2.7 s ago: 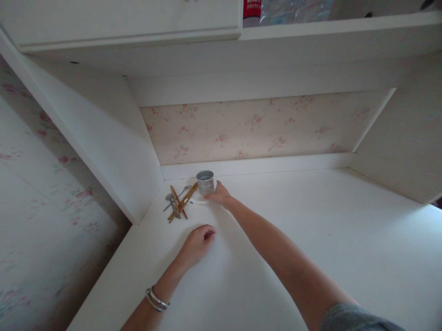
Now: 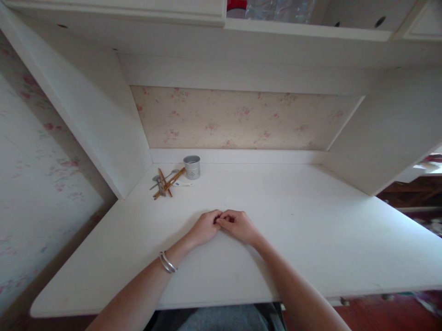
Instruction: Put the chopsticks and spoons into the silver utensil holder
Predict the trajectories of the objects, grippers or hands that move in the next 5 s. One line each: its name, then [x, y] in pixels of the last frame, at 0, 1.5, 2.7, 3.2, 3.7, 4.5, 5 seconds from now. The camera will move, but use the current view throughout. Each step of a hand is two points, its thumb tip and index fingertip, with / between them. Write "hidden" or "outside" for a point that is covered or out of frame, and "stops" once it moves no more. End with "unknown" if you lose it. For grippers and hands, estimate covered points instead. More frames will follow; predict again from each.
wooden chopstick: [165, 182] [165, 182] [165, 182] hidden hidden [167, 195] [166, 193]
round metal spoon: [159, 184] [159, 184] [159, 184] hidden hidden [158, 199] [156, 195]
slim metal spoon: [167, 177] [167, 177] [167, 177] hidden hidden [179, 196] [177, 193]
white ceramic spoon: [181, 185] [181, 185] [181, 185] [181, 185] [184, 196] [191, 220] [190, 219]
left hand: [219, 224]/[227, 222] [222, 224]/[228, 222] [216, 217]/[219, 214] [179, 176]/[176, 171] unknown
right hand: [220, 220]/[219, 223] [224, 222]/[218, 225] [225, 220]/[222, 225] [222, 220]/[220, 225] [223, 221]/[220, 226] [205, 187]/[204, 182] [198, 168]/[199, 167]

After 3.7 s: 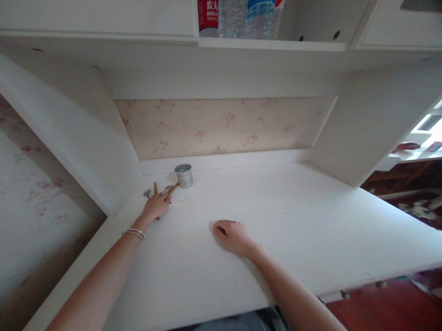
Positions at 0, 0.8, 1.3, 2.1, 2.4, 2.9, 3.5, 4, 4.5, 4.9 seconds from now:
silver utensil holder: [184, 176] [184, 176] [186, 177] [226, 209] stops
wooden chopstick: hidden hidden hidden [175, 210] [175, 211] [174, 213] [174, 214] [165, 220] [156, 219] [156, 205]
wooden chopstick: hidden [158, 208] [156, 205] [158, 217] [161, 227] stops
white ceramic spoon: [177, 207] [184, 230] stops
right hand: [217, 229]/[215, 234] [197, 196]/[196, 190] [189, 176]/[190, 175] [235, 214]/[232, 211] [234, 218]/[232, 203] [241, 214]/[242, 201] [238, 222]/[234, 222] [238, 222]/[234, 222] [238, 223]/[233, 222] [238, 224]/[234, 214]

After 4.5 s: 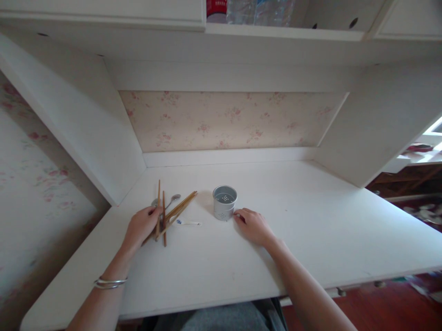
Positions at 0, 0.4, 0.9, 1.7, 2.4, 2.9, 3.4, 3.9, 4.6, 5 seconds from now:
wooden chopstick: [158, 210] [158, 196] [214, 161] [227, 178] [228, 182] [228, 182] [228, 182] [228, 182] [224, 183] [230, 182]
wooden chopstick: [177, 216] [177, 216] [177, 216] [177, 216] [177, 216] [178, 221] [226, 165] [236, 183] [226, 183] [232, 183]
left hand: [162, 207]/[161, 214] [163, 198]/[164, 199] [221, 170]/[218, 170] [225, 183]/[224, 181] unknown
right hand: [238, 216]/[233, 216] [238, 218]/[235, 208] [232, 218]/[239, 197] [233, 218]/[237, 199] [184, 213]/[187, 213] [182, 209]/[185, 208] [230, 167]/[239, 144] [238, 180]/[235, 185] [227, 185]/[226, 188] [229, 191]/[230, 181]

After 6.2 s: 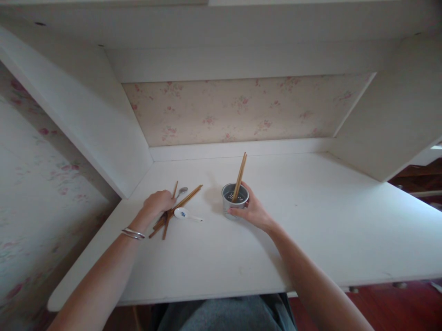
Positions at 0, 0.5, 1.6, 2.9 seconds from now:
wooden chopstick: [170, 211] [176, 182] [228, 173] [230, 177]
left hand: [176, 201]/[170, 205] [179, 174]/[178, 180] [231, 181]/[229, 180] [233, 176]/[232, 184]
right hand: [230, 212]/[238, 181] [229, 213]/[235, 184] [229, 214]/[231, 183] [228, 215]/[228, 185]

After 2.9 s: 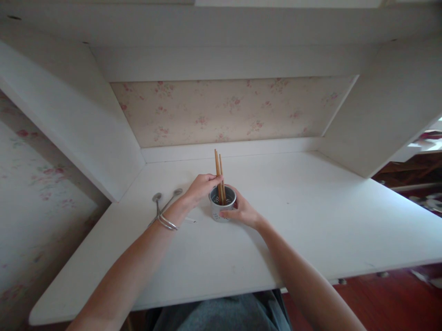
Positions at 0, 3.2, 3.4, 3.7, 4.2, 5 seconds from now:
silver utensil holder: [222, 202] [236, 196] [234, 199] [230, 204] stops
wooden chopstick: hidden [173, 162] [172, 148] [241, 156] [229, 179] [228, 180]
left hand: [225, 176]/[225, 184] [233, 208]/[233, 198] unknown
right hand: [221, 216]/[221, 185] [177, 155]/[180, 158] [180, 141]/[183, 146] [243, 149]/[241, 156] [231, 175]/[231, 183] [228, 176]/[229, 184]

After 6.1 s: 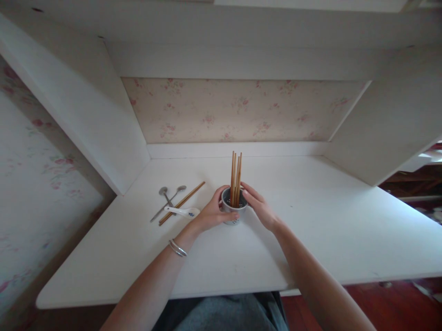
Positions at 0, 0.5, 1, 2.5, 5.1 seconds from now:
wooden chopstick: [182, 202] [182, 202] [189, 197] [232, 176] hidden
wooden chopstick: [183, 204] [183, 204] [183, 204] hidden [192, 154]
left hand: [240, 217]/[233, 187] [201, 189]/[200, 190] [193, 198]/[188, 199] [237, 183]/[233, 184] unknown
right hand: [243, 191]/[238, 182] [237, 210]/[234, 190] [237, 211]/[235, 191] [238, 212]/[236, 189] [193, 149]/[195, 151]

